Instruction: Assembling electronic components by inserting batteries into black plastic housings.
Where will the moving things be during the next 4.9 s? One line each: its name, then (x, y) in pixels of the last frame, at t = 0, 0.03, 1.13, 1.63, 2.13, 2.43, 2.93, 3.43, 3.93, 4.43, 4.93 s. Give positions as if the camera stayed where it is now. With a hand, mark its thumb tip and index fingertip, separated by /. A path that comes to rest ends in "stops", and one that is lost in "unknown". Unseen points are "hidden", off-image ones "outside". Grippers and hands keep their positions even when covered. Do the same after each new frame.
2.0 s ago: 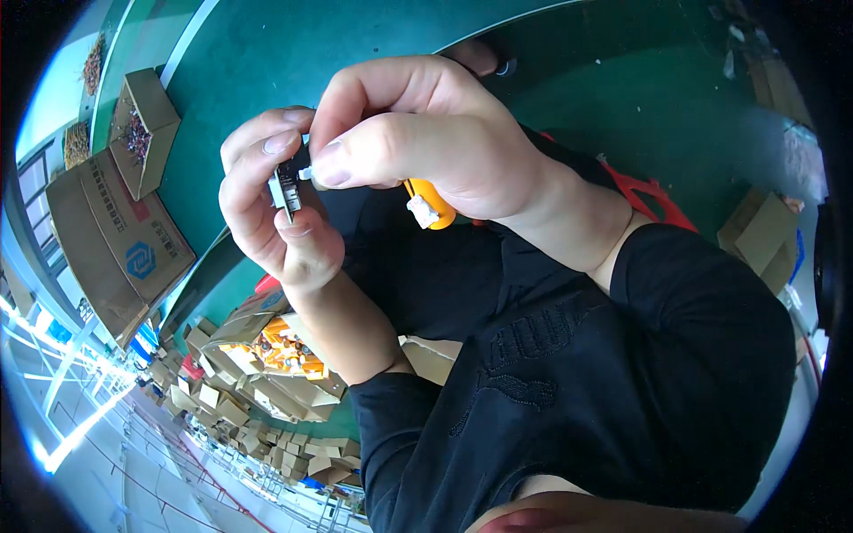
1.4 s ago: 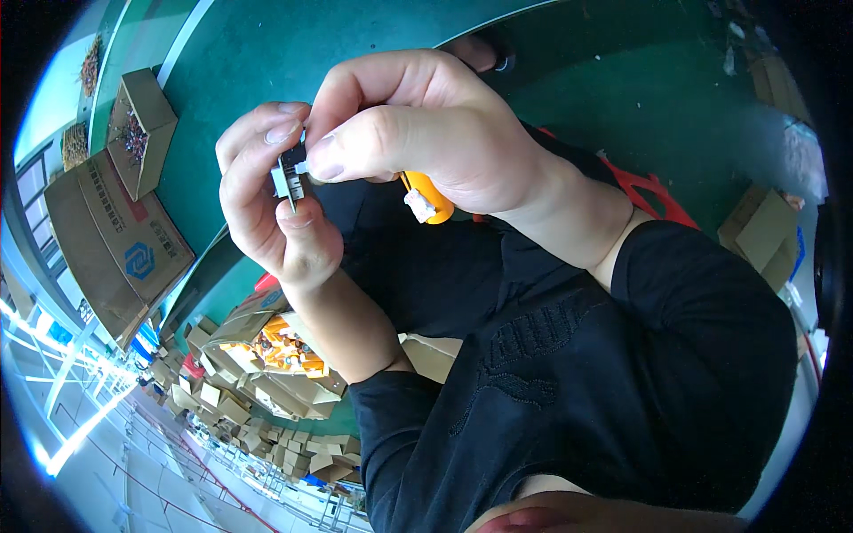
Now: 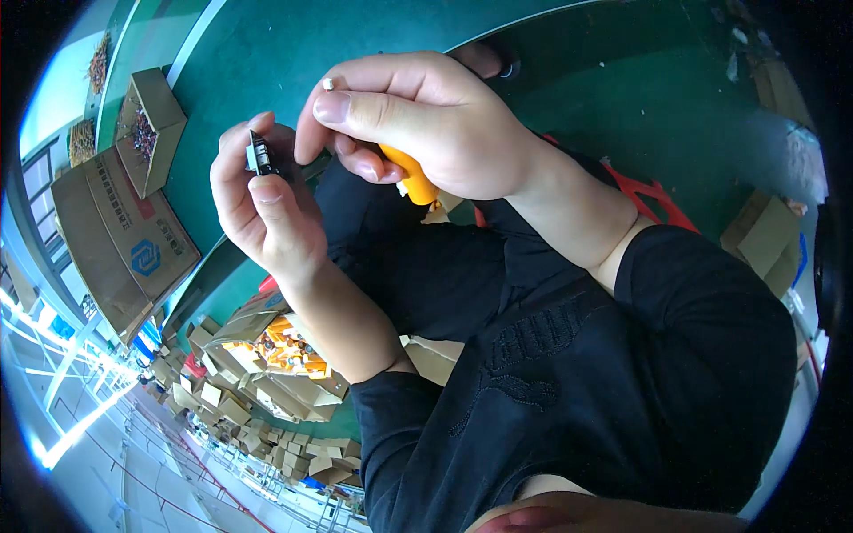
small black circuit board with connectors: (263, 156) (261, 157) (244, 185) (316, 184) (290, 206) (295, 197) (296, 198) (306, 192) (284, 182) (283, 178) (288, 166)
orange battery with wire lead: (409, 175) (412, 175) (384, 114) (415, 158) (439, 187) (439, 200) (434, 199) (432, 194) (418, 182) (400, 131) (401, 114)
left hand: (253, 184)/(259, 120) (251, 185)/(259, 121) (288, 138)/(280, 134) (257, 226)/(246, 135) (314, 253)/(260, 166) (324, 231)/(265, 158) (328, 224)/(270, 158) (332, 222)/(283, 157) (310, 211)/(259, 154) (307, 205)/(257, 152) (311, 196)/(268, 145)
right hand: (324, 125)/(311, 166) (324, 127)/(313, 171) (328, 138)/(320, 125) (327, 129)/(325, 139) (343, 152)/(342, 166) (339, 171)/(341, 183) (335, 172)/(337, 184) (337, 164)/(334, 178) (339, 151)/(326, 153) (339, 152)/(328, 154) (339, 140)/(333, 140)

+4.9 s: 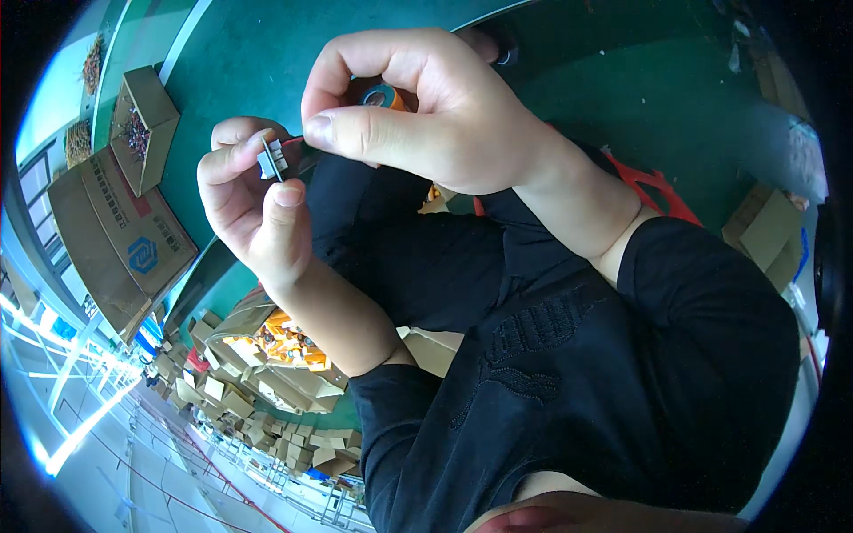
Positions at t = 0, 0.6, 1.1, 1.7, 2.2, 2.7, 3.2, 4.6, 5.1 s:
small black circuit board with connectors: (273, 160) (277, 151) (284, 149) (288, 149) (291, 149) (298, 154) (276, 145) (288, 140) (270, 138)
orange battery with wire lead: (386, 103) (388, 96) (386, 89) (391, 90) (392, 86) (398, 103) (398, 161) (389, 86) (375, 98)

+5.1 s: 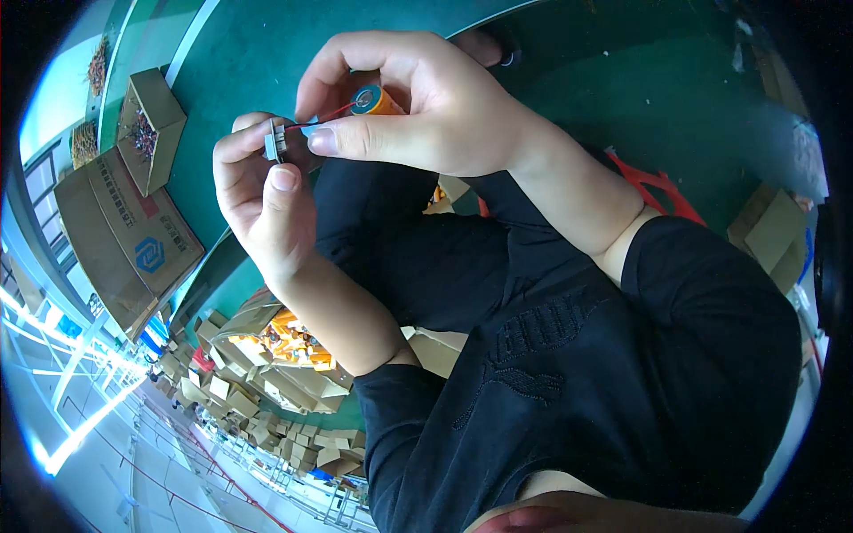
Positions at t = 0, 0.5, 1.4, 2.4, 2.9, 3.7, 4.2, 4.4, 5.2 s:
small black circuit board with connectors: (276, 141) (295, 135) (297, 138) (215, 175) (227, 168) (184, 177) (215, 137) (236, 113) (285, 55)
orange battery with wire lead: (377, 103) (397, 88) (401, 87) outside outside (273, 20) outside outside outside
left hand: (291, 171)/(262, 127) (303, 165)/(277, 126) (308, 169)/(281, 124) (190, 177)/(199, 150) (200, 164)/(219, 140) (189, 171)/(214, 155) (214, 132)/(242, 126) (230, 107)/(260, 97) (248, 124)/(249, 111)
right hand: (324, 136)/(314, 126) (337, 118)/(338, 118) (342, 123)/(341, 124) outside outside (291, 3)/outside outside outside (292, 56)/(288, 46)

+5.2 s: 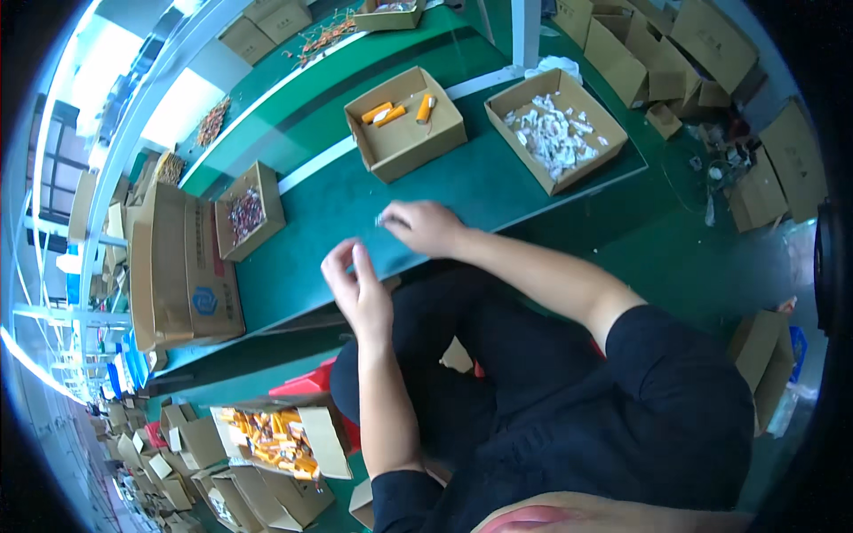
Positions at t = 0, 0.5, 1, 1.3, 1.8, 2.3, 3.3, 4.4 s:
small black circuit board with connectors: (384, 220) (442, 235) (426, 255) (424, 242) (416, 216) (411, 196) (405, 192) (396, 208)
shallow cardboard tray holding a few orange batteries: (405, 124) (405, 124) (417, 128) (415, 125) (410, 128) (418, 135) stops
left hand: (359, 251)/(356, 244) (396, 172)/(388, 156) (415, 188)/(414, 182) (417, 183)/(414, 179) (409, 187)/(403, 172) (342, 183)/(336, 179) (290, 453)/(268, 459) (308, 439)/(278, 441)
right hand: (388, 223)/(386, 215) (414, 236)/(417, 233) (410, 255)/(415, 248) (410, 249)/(415, 243) (409, 230)/(410, 229) (405, 199)/(391, 199) (401, 201)/(391, 201) (395, 213)/(389, 213)

